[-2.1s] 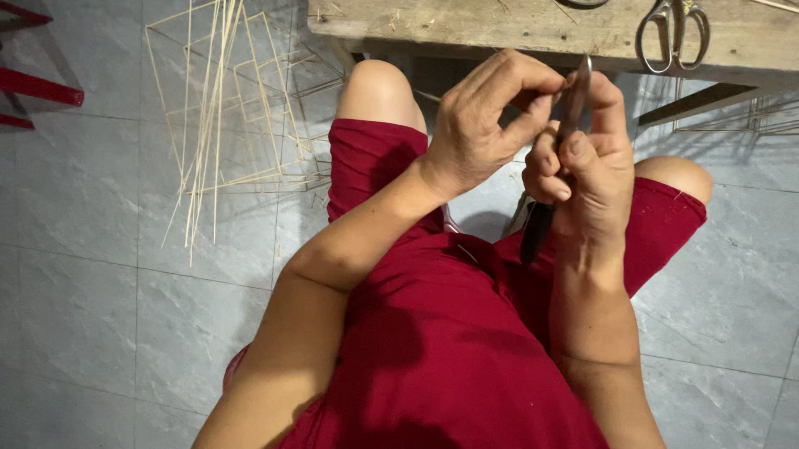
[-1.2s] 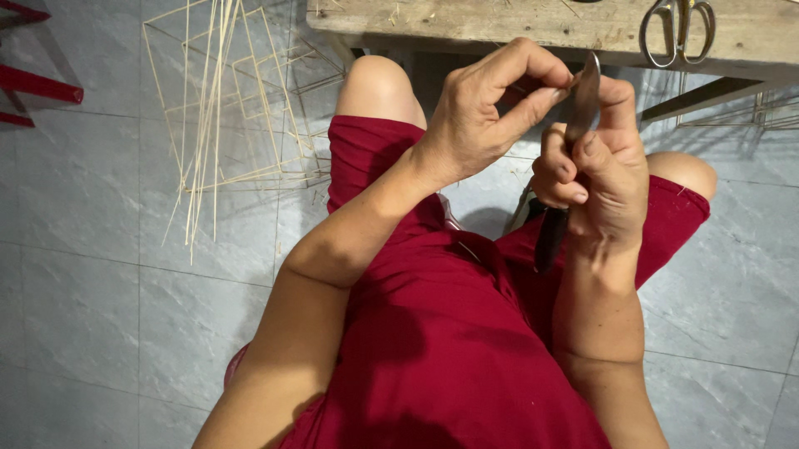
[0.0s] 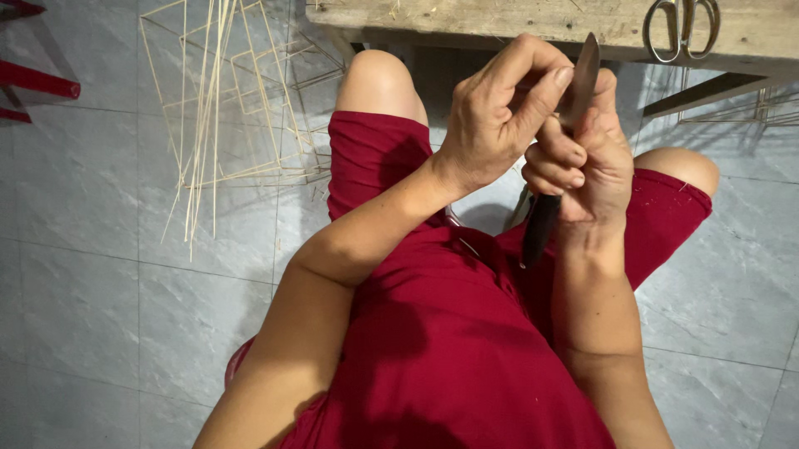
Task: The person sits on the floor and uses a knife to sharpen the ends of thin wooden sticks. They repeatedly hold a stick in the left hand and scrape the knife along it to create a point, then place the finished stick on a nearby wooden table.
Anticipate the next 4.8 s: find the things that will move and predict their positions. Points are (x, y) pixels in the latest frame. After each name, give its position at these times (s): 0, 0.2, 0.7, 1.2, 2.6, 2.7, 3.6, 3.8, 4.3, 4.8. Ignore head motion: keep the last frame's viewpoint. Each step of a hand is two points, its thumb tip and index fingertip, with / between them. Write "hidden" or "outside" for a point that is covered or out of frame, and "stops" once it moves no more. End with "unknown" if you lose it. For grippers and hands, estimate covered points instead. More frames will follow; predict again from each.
thin wooden stick: (562, 77) (575, 75) (623, 97) (646, 53) (606, 61) (599, 61) (577, 67) (564, 74) (559, 89) (558, 80)
left hand: (564, 74)/(562, 71) (559, 71)/(567, 74) (539, 59)/(554, 62) (551, 91)/(553, 89) (536, 105)/(524, 103) (535, 108)/(522, 109) (546, 128)/(517, 118) (520, 129)/(502, 131) (483, 157)/(462, 156) (512, 131)/(521, 129)
right hand: (603, 114)/(595, 88) (610, 114)/(588, 91) (537, 138)/(579, 90) (547, 134)/(586, 64) (531, 135)/(558, 94) (530, 135)/(556, 94) (539, 115)/(557, 96) (532, 122)/(552, 87) (545, 113)/(562, 87) (528, 114)/(549, 89)

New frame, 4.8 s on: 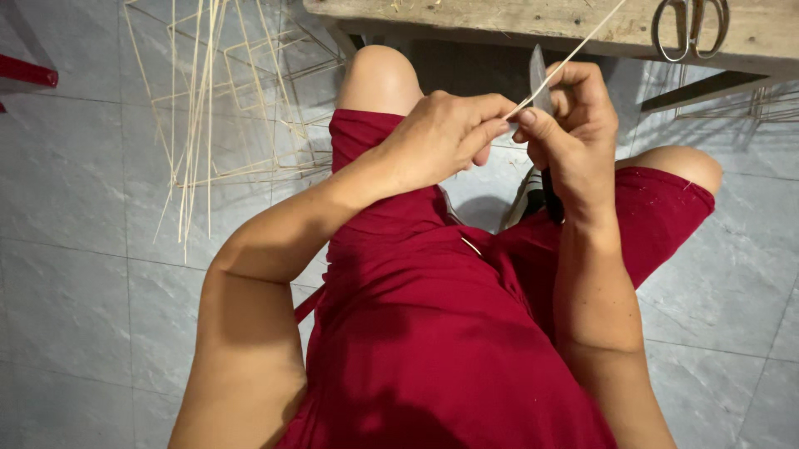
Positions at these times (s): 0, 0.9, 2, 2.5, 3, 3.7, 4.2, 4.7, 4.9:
black-handled knife: (546, 133) (549, 131) (568, 115) (568, 116) (608, 98) (552, 114) (567, 113) (612, 120) (616, 110)
thin wooden stick: (556, 71) (548, 79) (539, 89) (506, 113) (496, 124) (492, 107) (531, 66) (522, 119) (536, 111)
thin wooden strip: hidden hidden hidden hidden hidden (477, 115) (409, 136) (258, 102) (220, 93)
left hand: (508, 124)/(517, 122) (508, 122)/(525, 97) (497, 127)/(515, 101) (504, 127)/(518, 97) (484, 137)/(496, 120) (516, 76)/(527, 84) (481, 41)/(498, 45) unknown
right hand: (525, 107)/(546, 81) (534, 106)/(552, 78) (553, 82)/(570, 64) (559, 82)/(580, 62) (610, 55)/(629, 42) (552, 63)/(545, 59) (588, 37)/(588, 50) (609, 66)/(611, 73) (602, 66)/(603, 78)

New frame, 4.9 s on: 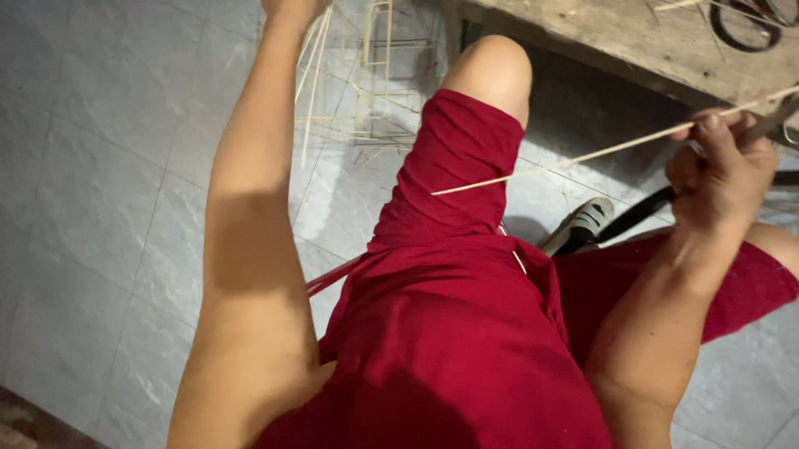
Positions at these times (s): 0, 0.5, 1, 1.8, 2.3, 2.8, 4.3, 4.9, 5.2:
black-handled knife: (712, 165) (708, 158) (635, 175) (654, 167) (615, 171) (599, 172) (669, 164) (623, 172) (653, 165)
thin wooden stick: (624, 145) (595, 136) (587, 125) (567, 121) (606, 80) (606, 73) (585, 158) (563, 154) (559, 158)
thin wooden strip: (312, 44) (342, 64) stops
left hand: outside (592, 148)/(595, 147) (593, 129)/(602, 132) (583, 104)/(600, 89) (611, 42)/(618, 40) (613, 44)/(624, 34) (544, 173)/(538, 174) (569, 157)/(560, 158) (539, 169)/(531, 171)
right hand: (712, 117)/(707, 129) (744, 100)/(720, 106) (640, 145)/(651, 96) (673, 135)/(661, 101) (585, 141)/(583, 146) (565, 144)/(564, 153) (675, 126)/(676, 123) (625, 137)/(629, 125) (664, 126)/(666, 123)

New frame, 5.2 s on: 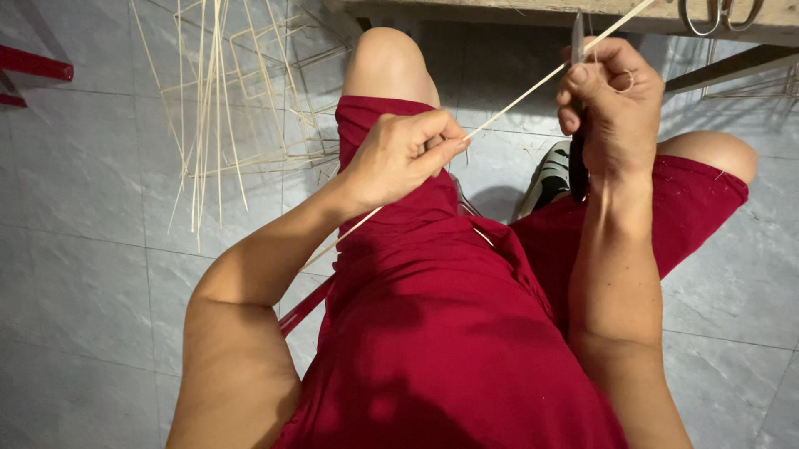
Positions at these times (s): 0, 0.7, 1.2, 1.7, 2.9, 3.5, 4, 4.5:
black-handled knife: (578, 107) (627, 108) (538, 152) (589, 103) (547, 111) (598, 91) (641, 85) (578, 113)
thin wooden stick: (481, 127) (415, 120) (472, 98) (530, 75) (501, 97) (506, 110) (513, 110) (479, 104)
left hand: (463, 144)/(458, 147) (413, 124)/(421, 126) outside (512, 129)/(526, 112) (494, 114)/(502, 115) (469, 145)/(478, 148) (434, 163)/(446, 165) (422, 151)/(434, 152)
right hand: (576, 65)/(579, 61) (646, 46)/(682, 3) (538, 148)/(511, 104) (599, 56)/(587, 41) (538, 77)/(536, 60) (594, 49)/(593, 33) (666, 29)/(667, 32) (577, 67)/(569, 40)

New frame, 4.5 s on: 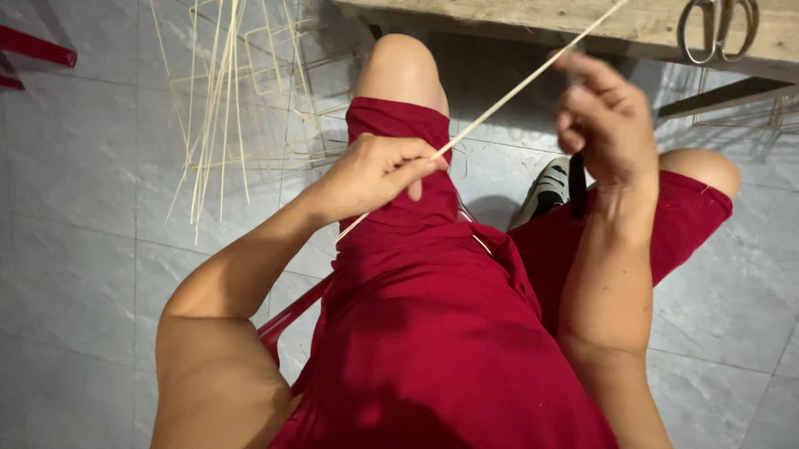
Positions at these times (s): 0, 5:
black-handled knife: (577, 131) (735, 5)
right hand: (577, 88)/(570, 62) outside

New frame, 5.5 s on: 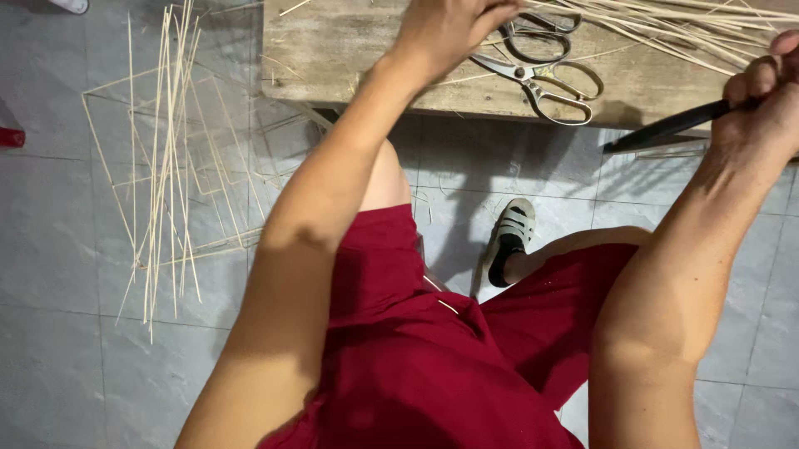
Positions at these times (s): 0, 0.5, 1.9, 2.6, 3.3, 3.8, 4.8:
black-handled knife: (743, 102) (684, 95) (523, 268) (552, 304) (557, 306) (560, 308) (559, 301)
thin wooden stick: (637, 45) (601, 64) (476, 206) (461, 215) (473, 216) (422, 190) (458, 204)
right hand: outside/(790, 51) (694, 43)/(686, 50) (534, 254)/(545, 204) (586, 277)/(552, 225) (586, 288)/(560, 243) (579, 291)/(560, 255) (583, 282)/(569, 238)

